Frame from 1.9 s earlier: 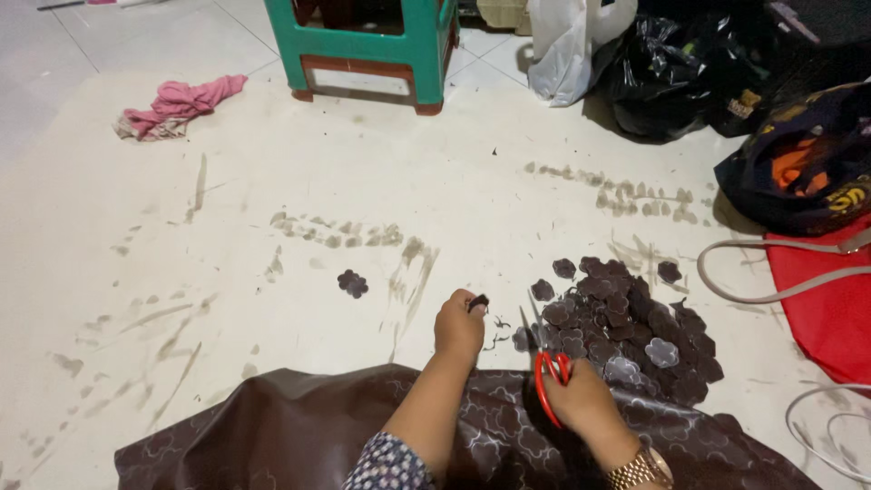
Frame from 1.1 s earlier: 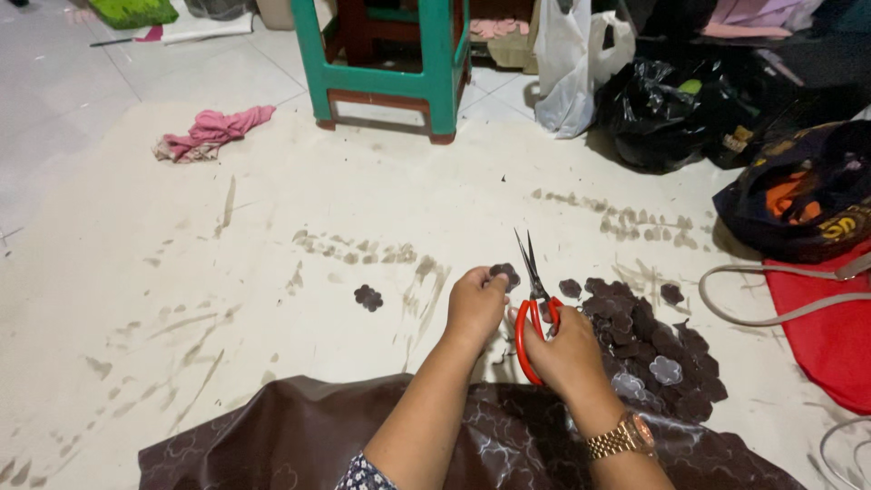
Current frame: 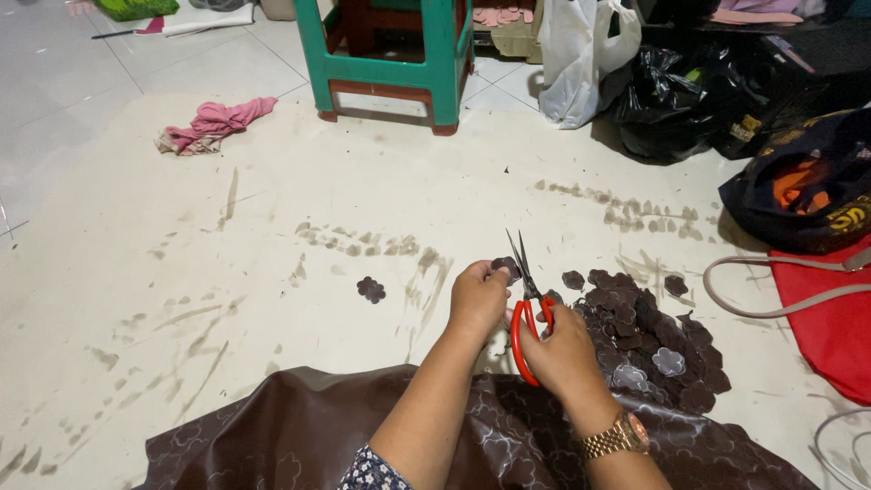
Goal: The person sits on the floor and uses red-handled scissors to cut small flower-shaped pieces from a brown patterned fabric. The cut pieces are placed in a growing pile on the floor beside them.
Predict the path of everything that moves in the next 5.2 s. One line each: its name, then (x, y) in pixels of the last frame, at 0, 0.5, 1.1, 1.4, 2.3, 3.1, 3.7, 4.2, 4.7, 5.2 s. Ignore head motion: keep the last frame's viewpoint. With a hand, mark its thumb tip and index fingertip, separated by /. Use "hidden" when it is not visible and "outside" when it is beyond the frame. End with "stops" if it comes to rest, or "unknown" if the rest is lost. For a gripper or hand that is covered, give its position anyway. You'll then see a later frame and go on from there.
red-handled scissors: (531, 298) (535, 312) (535, 328) (532, 330) (528, 340) (534, 337) stops
small brown flower-shaped fabric piece: (505, 269) (504, 280) (510, 286) (508, 289) stops
left hand: (505, 269)/(510, 275) (507, 281)/(509, 290) (510, 287)/(515, 293) (508, 288)/(513, 293) (511, 284)/(511, 289) (511, 298)/(515, 304) (513, 292)/(516, 295) stops
right hand: (515, 320)/(545, 318) (522, 323)/(536, 335) (524, 331)/(528, 355) (521, 334)/(523, 358) (533, 344)/(502, 360) (546, 342)/(508, 351) (546, 349)/(511, 357) (546, 345)/(513, 361) (550, 348)/(520, 370) (550, 349)/(520, 376)

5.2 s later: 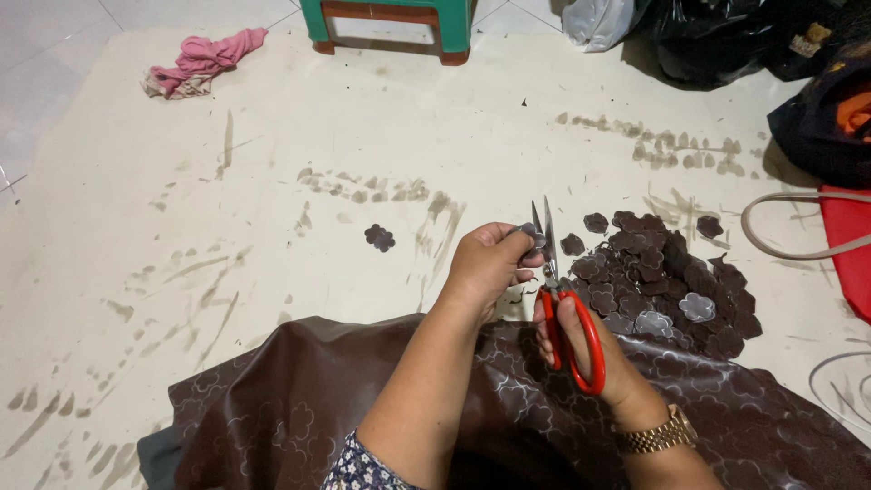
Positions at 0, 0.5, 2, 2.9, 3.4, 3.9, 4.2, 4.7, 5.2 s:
left hand: (527, 238)/(534, 241) (528, 239)/(532, 243) (530, 240)/(522, 228) (527, 244)/(526, 230) (534, 242)/(522, 226) (531, 242)/(513, 224) (527, 241)/(509, 223) (531, 242)/(513, 224) (532, 239)/(518, 227)
right hand: (570, 296)/(537, 323) (562, 297)/(537, 327) (554, 303)/(535, 329) (550, 309)/(538, 333) (556, 309)/(534, 323) (556, 308)/(540, 329) (554, 312)/(543, 331) stops

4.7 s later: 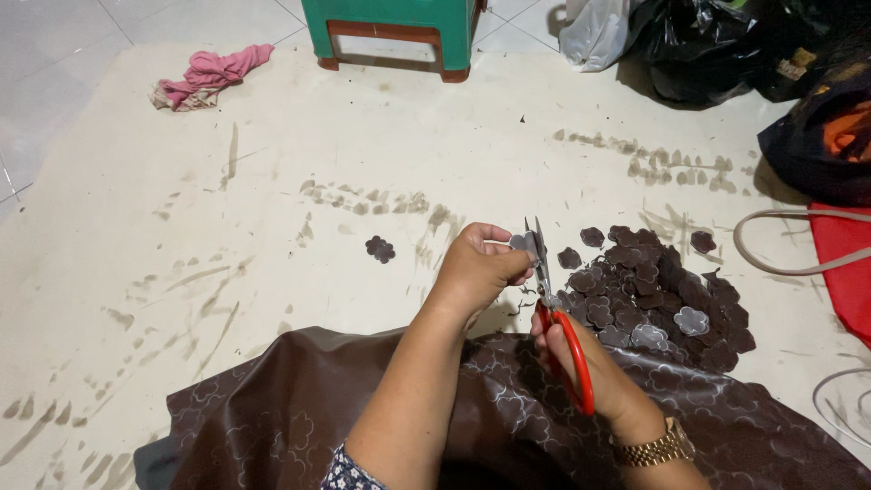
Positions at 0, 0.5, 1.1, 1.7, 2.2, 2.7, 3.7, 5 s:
small brown flower-shaped fabric piece: (524, 248) (525, 249) (533, 253) (537, 255) stops
left hand: (528, 255)/(511, 238) (530, 252)/(516, 241) (534, 256)/(530, 255) (535, 262)/(534, 264) (542, 263)/(542, 266) (541, 257)/(541, 261) stops
right hand: (549, 325)/(534, 337) (549, 326)/(535, 341) (564, 325)/(532, 335) (563, 326)/(526, 333) (572, 323)/(532, 331) (576, 322)/(530, 335) (567, 309)/(538, 331) (570, 301)/(543, 334)

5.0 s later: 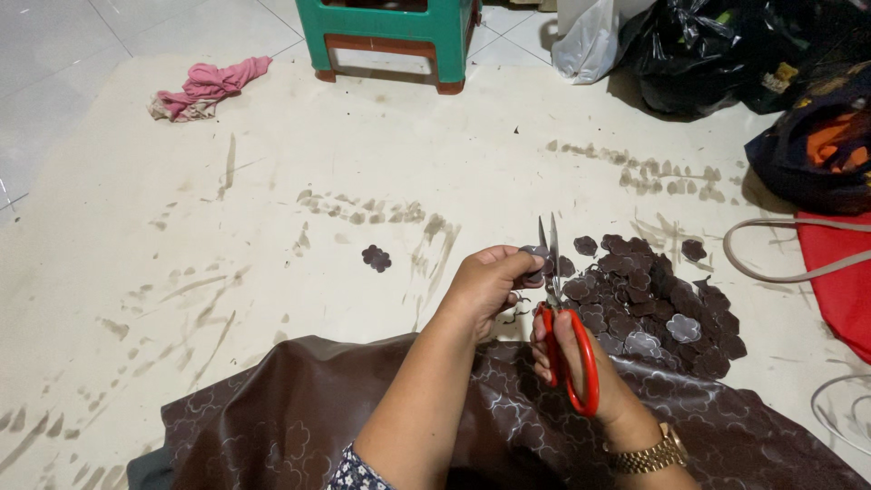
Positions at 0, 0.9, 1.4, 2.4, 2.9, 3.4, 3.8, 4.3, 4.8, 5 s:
small brown flower-shaped fabric piece: (535, 263) (534, 265) (536, 265) (528, 257) (534, 259) (537, 260) (530, 260) (514, 253) stops
right hand: (564, 309)/(538, 342) (557, 313)/(533, 339) (563, 312)/(533, 340) (561, 327)/(518, 338) (561, 324)/(522, 332) (563, 313)/(528, 334) (561, 305)/(536, 333) (578, 320)/(529, 332) (554, 331)/(532, 343) (557, 331)/(535, 347)

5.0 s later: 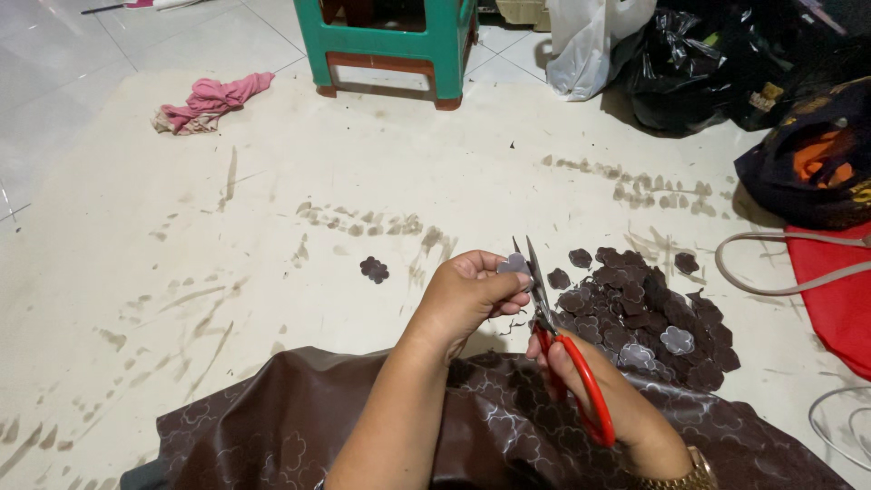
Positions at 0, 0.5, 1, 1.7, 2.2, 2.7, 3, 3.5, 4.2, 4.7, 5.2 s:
small brown flower-shaped fabric piece: (513, 269) (515, 270) (518, 271) (517, 275) (517, 274) (521, 276) (521, 276) (524, 278) (529, 279) (535, 285) (542, 283)
left hand: (523, 275)/(515, 271) (522, 276)/(514, 269) (516, 277)/(509, 265) (518, 280)/(509, 270) (518, 278)/(509, 269) (522, 281)/(512, 272) (523, 279)/(514, 271) (528, 282)/(520, 277) (530, 284)/(527, 287) (535, 286)/(532, 290) (550, 284)/(538, 292)
right hand: (553, 343)/(531, 359) (552, 342)/(539, 364) (548, 350)/(537, 364) (548, 350)/(535, 367) (549, 342)/(538, 367) (550, 345)/(535, 364) (548, 342)/(533, 365) (556, 340)/(528, 361) (564, 344)/(525, 360) (564, 341)/(529, 359) (565, 331)/(531, 353)

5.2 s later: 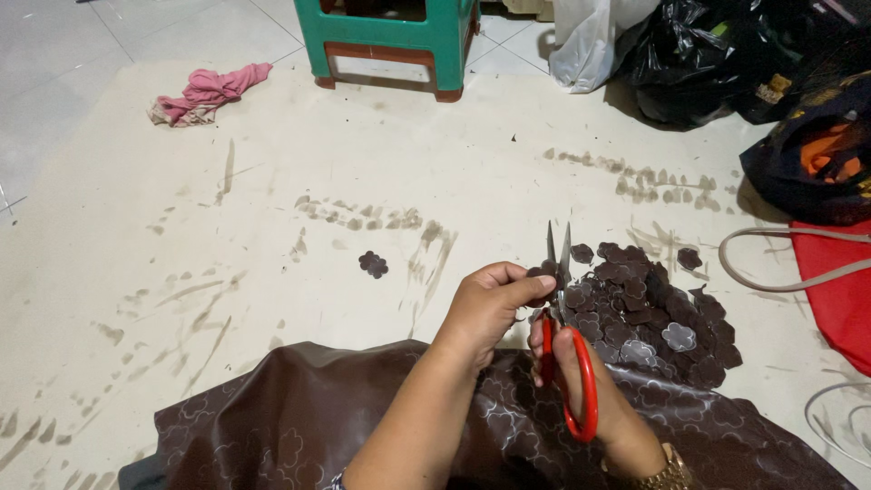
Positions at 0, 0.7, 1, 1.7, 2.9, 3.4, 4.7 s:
red-handled scissors: (561, 323) (558, 321) (556, 321) (554, 321) (606, 336) (558, 348) (555, 345)
small brown flower-shaped fabric piece: (543, 279) (541, 276) (535, 276) (531, 269) (490, 266) (502, 288) (524, 283)
left hand: (551, 280)/(538, 288) (545, 277)/(535, 290) (538, 278)/(533, 281) (530, 269)/(524, 277) (488, 269)/(496, 249) (510, 295)/(506, 286) (536, 287)/(525, 282)
right hand: (566, 327)/(531, 349) (560, 321)/(532, 346) (561, 323)/(533, 354) (554, 320)/(532, 351) (610, 333)/(581, 360) (555, 355)/(537, 366) (554, 347)/(537, 370)

